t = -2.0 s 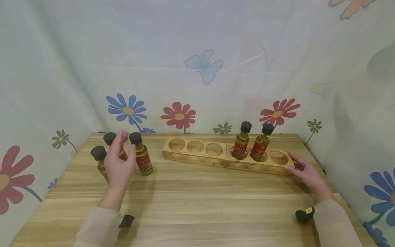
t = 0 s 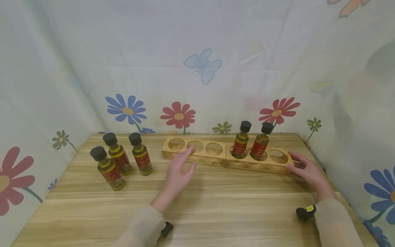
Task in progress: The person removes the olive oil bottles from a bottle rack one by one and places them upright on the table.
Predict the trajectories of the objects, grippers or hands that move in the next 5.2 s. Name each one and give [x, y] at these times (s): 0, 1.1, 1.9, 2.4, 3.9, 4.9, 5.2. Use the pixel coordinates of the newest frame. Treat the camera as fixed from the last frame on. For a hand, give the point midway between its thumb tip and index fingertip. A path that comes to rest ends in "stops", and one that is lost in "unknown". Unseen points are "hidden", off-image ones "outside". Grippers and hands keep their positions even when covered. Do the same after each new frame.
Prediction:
olive oil bottle with red label and black cap: [241, 141] [241, 141] [241, 141] [241, 141] [238, 141] [210, 141] [206, 147]
left hand: [192, 153] [222, 149] [230, 137] [236, 128] [234, 126] [206, 123] [202, 128]

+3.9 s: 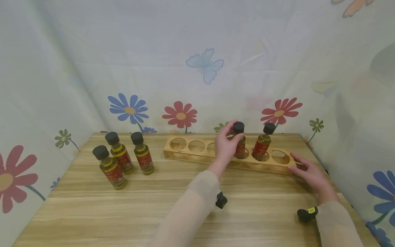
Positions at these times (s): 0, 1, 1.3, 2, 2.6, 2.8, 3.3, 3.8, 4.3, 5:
olive oil bottle with red label and black cap: [239, 141] [212, 141] [207, 147] [179, 162] [153, 172] [147, 172] [141, 172] [140, 171] [143, 172] [143, 172]
left hand: [236, 127] [208, 123] [204, 128] [176, 142] [148, 153] [142, 153] [136, 152] [133, 153] [131, 148] [141, 135]

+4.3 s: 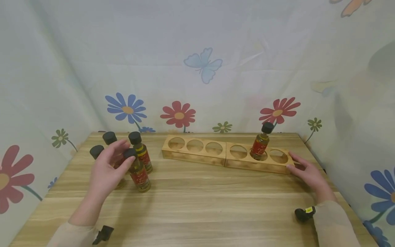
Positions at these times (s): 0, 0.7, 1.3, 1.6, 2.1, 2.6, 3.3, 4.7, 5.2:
left hand: [129, 148] [139, 135] [168, 137] [183, 141] [204, 143] [220, 148] [238, 145] [261, 127] [262, 130]

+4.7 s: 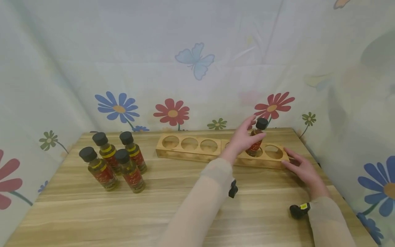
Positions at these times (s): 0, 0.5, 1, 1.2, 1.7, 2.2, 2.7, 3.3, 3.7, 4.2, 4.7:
olive oil bottle with red label and black cap: [256, 138] [256, 138] [258, 141] [259, 143] [255, 143] [249, 138] [241, 142] [222, 147] [208, 152] [189, 156] [174, 158]
left hand: [255, 124] [256, 126] [259, 132] [260, 135] [252, 134] [243, 125] [235, 128] [216, 133] [203, 136] [184, 139] [168, 142]

